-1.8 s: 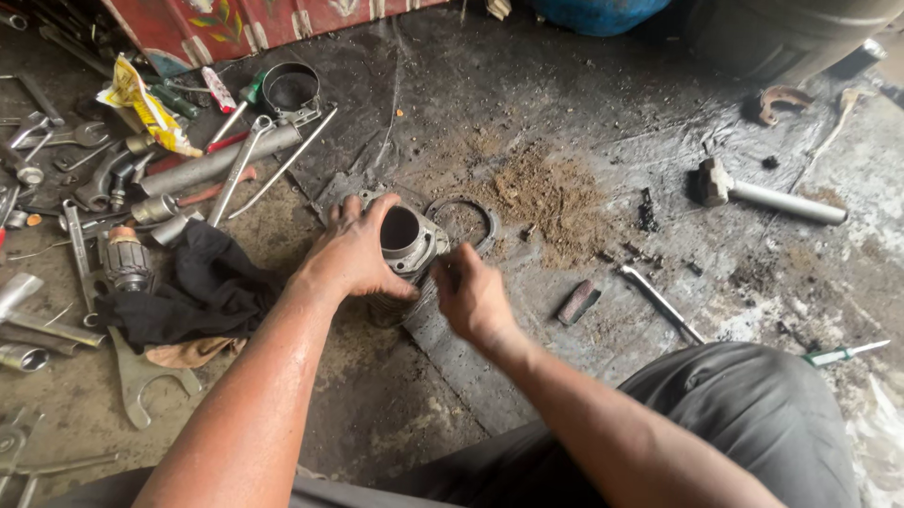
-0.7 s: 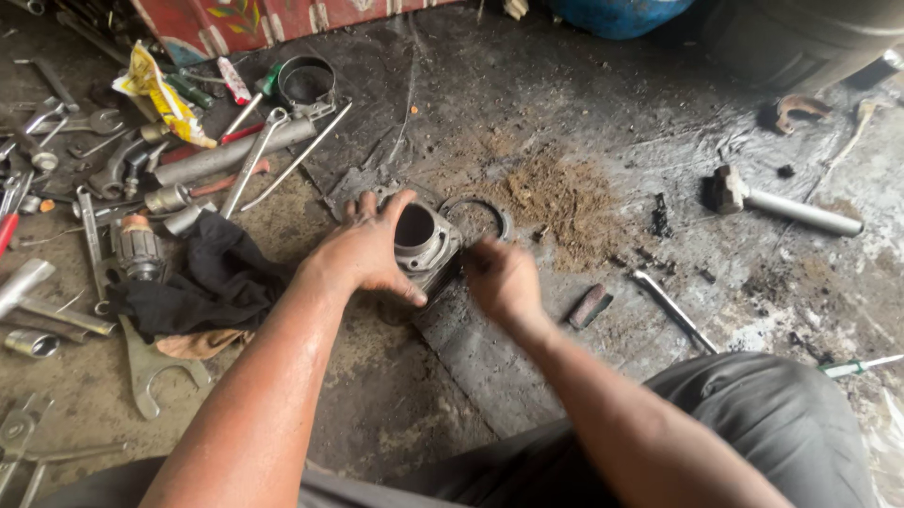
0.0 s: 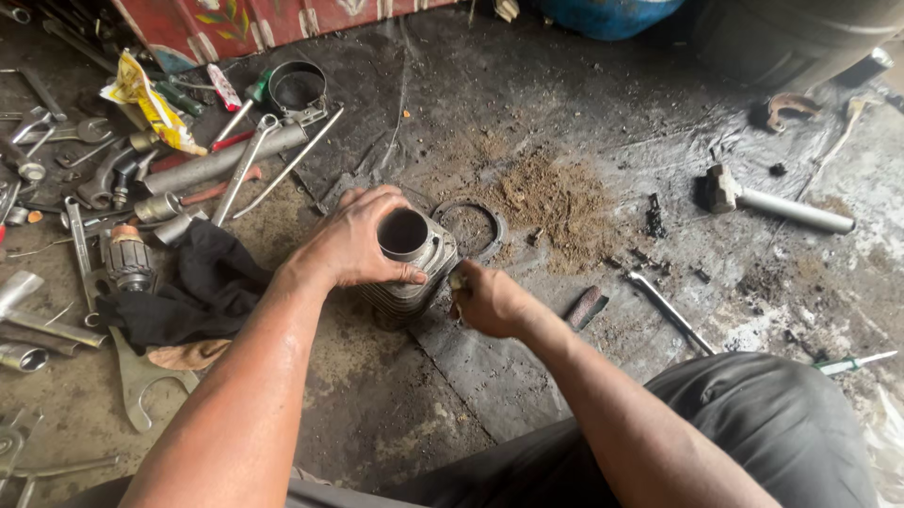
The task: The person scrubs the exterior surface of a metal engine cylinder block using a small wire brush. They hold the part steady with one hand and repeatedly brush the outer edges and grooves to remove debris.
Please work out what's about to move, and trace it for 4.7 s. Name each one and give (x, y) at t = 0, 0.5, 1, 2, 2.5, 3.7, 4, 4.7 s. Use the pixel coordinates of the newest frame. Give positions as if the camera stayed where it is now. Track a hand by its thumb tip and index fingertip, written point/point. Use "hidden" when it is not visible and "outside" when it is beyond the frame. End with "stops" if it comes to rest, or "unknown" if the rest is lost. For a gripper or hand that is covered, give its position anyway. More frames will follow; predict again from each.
metal engine cylinder block: (411, 262) (419, 261) (426, 266) (425, 266) (424, 270) (429, 271) (427, 269) (429, 263)
small flat metal cleaning tool: (458, 282) (480, 255) (473, 256) (461, 276) (474, 272) (481, 271) (475, 255) (472, 262)
left hand: (421, 284)/(403, 203) (427, 226)/(368, 198) (447, 248)/(387, 204) (449, 238)/(380, 201) (445, 242)/(378, 210) (444, 240)/(380, 207) (442, 242)/(381, 210) (445, 242)/(386, 211)
right hand: (461, 289)/(455, 288) (470, 253)/(462, 239) (474, 258)/(477, 266) (463, 273)/(464, 285) (467, 263)/(465, 265) (486, 271)/(483, 286) (484, 251)/(478, 248) (483, 260)/(478, 269)

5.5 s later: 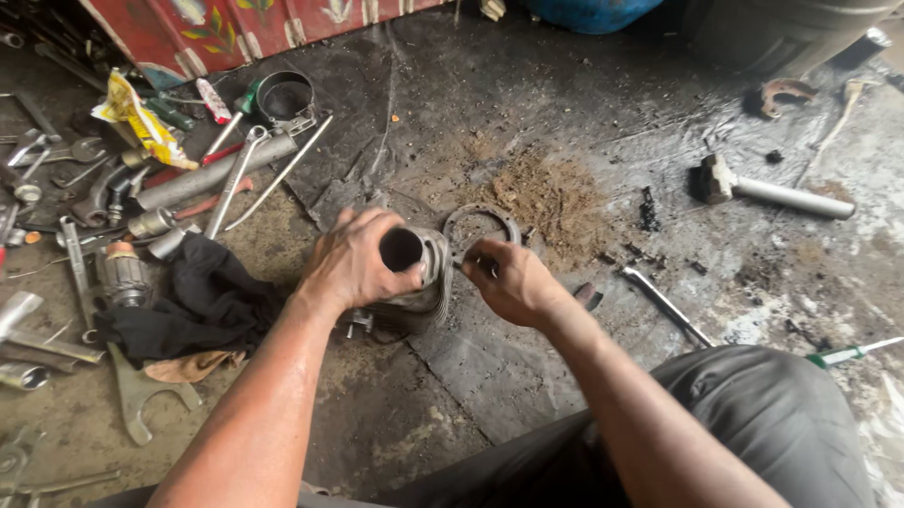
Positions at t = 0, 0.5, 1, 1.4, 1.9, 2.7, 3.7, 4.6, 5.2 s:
small flat metal cleaning tool: (473, 267) (464, 300) (447, 307) (451, 310) (452, 308) (453, 292) (459, 277) (442, 311) (455, 301)
right hand: (466, 263)/(466, 268) (457, 311)/(454, 308) (427, 313)/(431, 304) (436, 316)/(442, 312) (433, 314)/(445, 309) (439, 298)/(448, 302) (447, 276)/(455, 280) (432, 300)/(441, 314) (439, 317)/(444, 311)

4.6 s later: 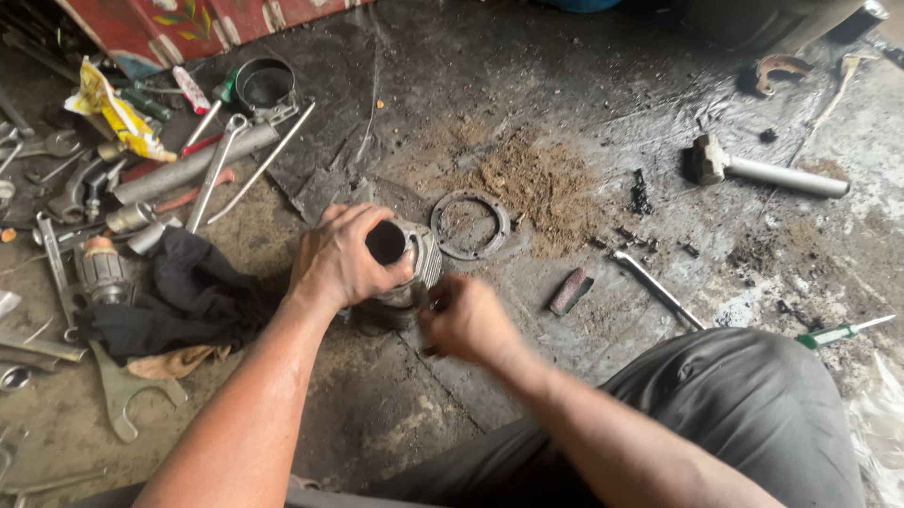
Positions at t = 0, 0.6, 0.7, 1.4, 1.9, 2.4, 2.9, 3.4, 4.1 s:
small flat metal cleaning tool: (431, 302) (444, 291) (442, 289) (447, 279) stops
right hand: (419, 292)/(431, 305) (428, 308)/(433, 302) (425, 304)/(430, 294) (434, 291)/(440, 286) (444, 288)/(440, 286) (440, 287)/(451, 280) (449, 290)/(456, 291) (442, 291)/(449, 287) (443, 289)/(444, 286)

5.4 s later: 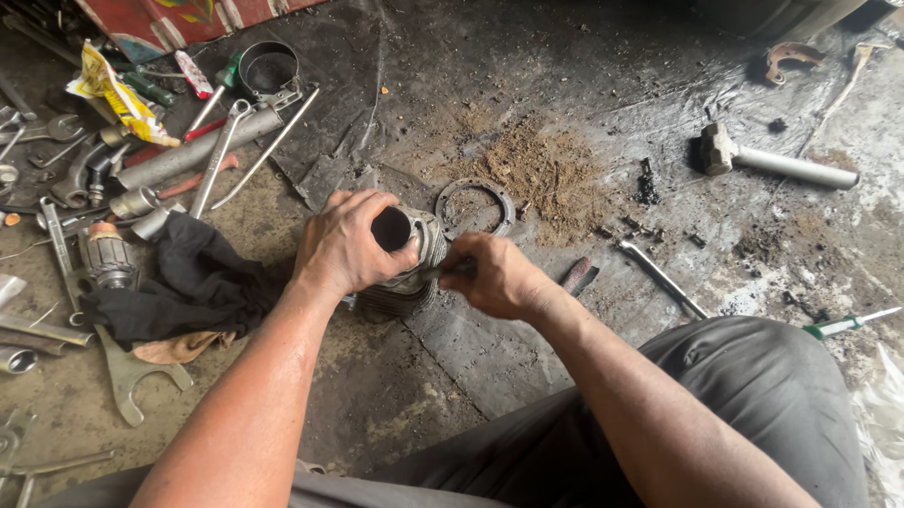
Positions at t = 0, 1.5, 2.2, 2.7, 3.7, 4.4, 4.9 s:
small flat metal cleaning tool: (455, 268) (443, 257) (446, 266) (449, 266) (451, 243) (441, 258) (440, 261)
left hand: (412, 244)/(390, 202) (414, 244)/(390, 202) (413, 245)/(390, 204) (412, 243)/(389, 201) (427, 228)/(368, 186) stops
right hand: (443, 283)/(445, 275) (446, 257)/(451, 271) (447, 265)/(455, 278) (454, 263)/(465, 284) (457, 238)/(464, 252) (443, 257)/(453, 265) (447, 261)/(456, 282)

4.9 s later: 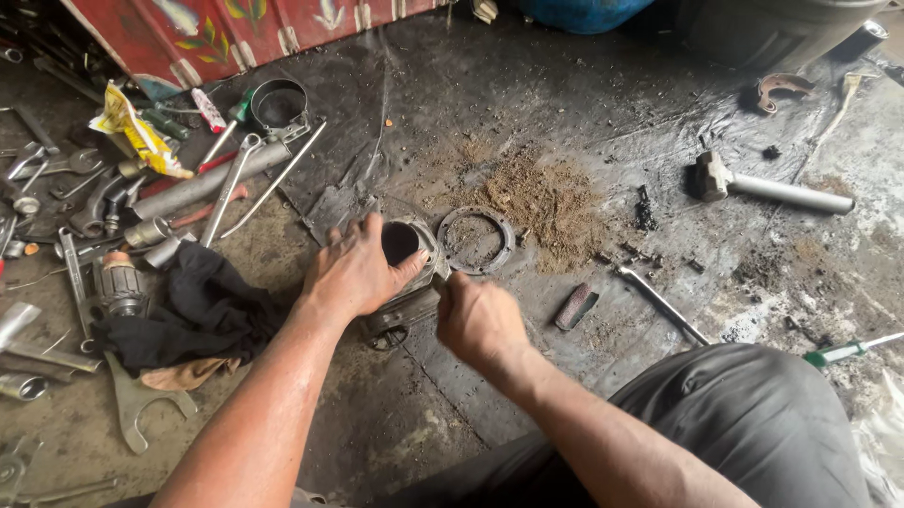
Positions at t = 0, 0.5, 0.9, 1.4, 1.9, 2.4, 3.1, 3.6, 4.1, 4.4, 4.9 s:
small flat metal cleaning tool: (442, 288) (444, 285) (444, 291) (438, 297) (437, 296) (433, 300) (453, 268) (442, 292) (432, 300) (445, 281) (452, 274)
right hand: (448, 288)/(458, 309) (442, 279)/(449, 305) (454, 279)/(458, 301) (442, 290)/(453, 313) (436, 296)/(449, 308) (425, 292)/(441, 313) (451, 259)/(462, 288) (445, 289)/(450, 318) (427, 293)/(440, 321) (442, 278)/(449, 308) (439, 333)/(442, 337)

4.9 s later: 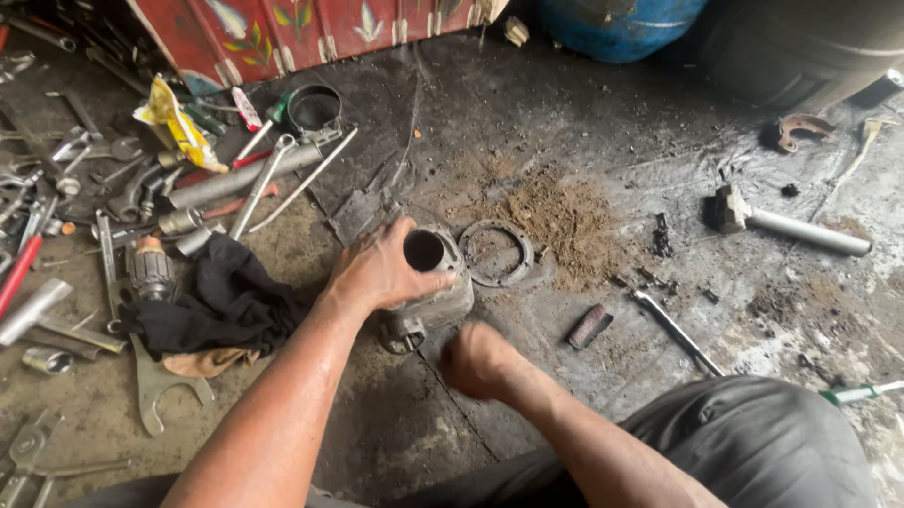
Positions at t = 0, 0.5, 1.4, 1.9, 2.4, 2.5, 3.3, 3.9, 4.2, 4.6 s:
small flat metal cleaning tool: (477, 283) (486, 275) (495, 265) (479, 256) (473, 248) (471, 261) (464, 288) (457, 294) (460, 287) (467, 282)
left hand: (450, 278)/(408, 220) (458, 256)/(395, 205) (422, 236)/(404, 214) (419, 236)/(403, 215) (407, 235)/(405, 216) stops
right hand: (459, 340)/(461, 345) (495, 269)/(491, 285) (506, 238)/(492, 270) (475, 262)/(479, 260) (478, 245)/(470, 236) (472, 266)/(465, 262) (470, 283)/(465, 284) (462, 292)/(456, 287) (471, 283)/(462, 282) (479, 277)/(471, 282)

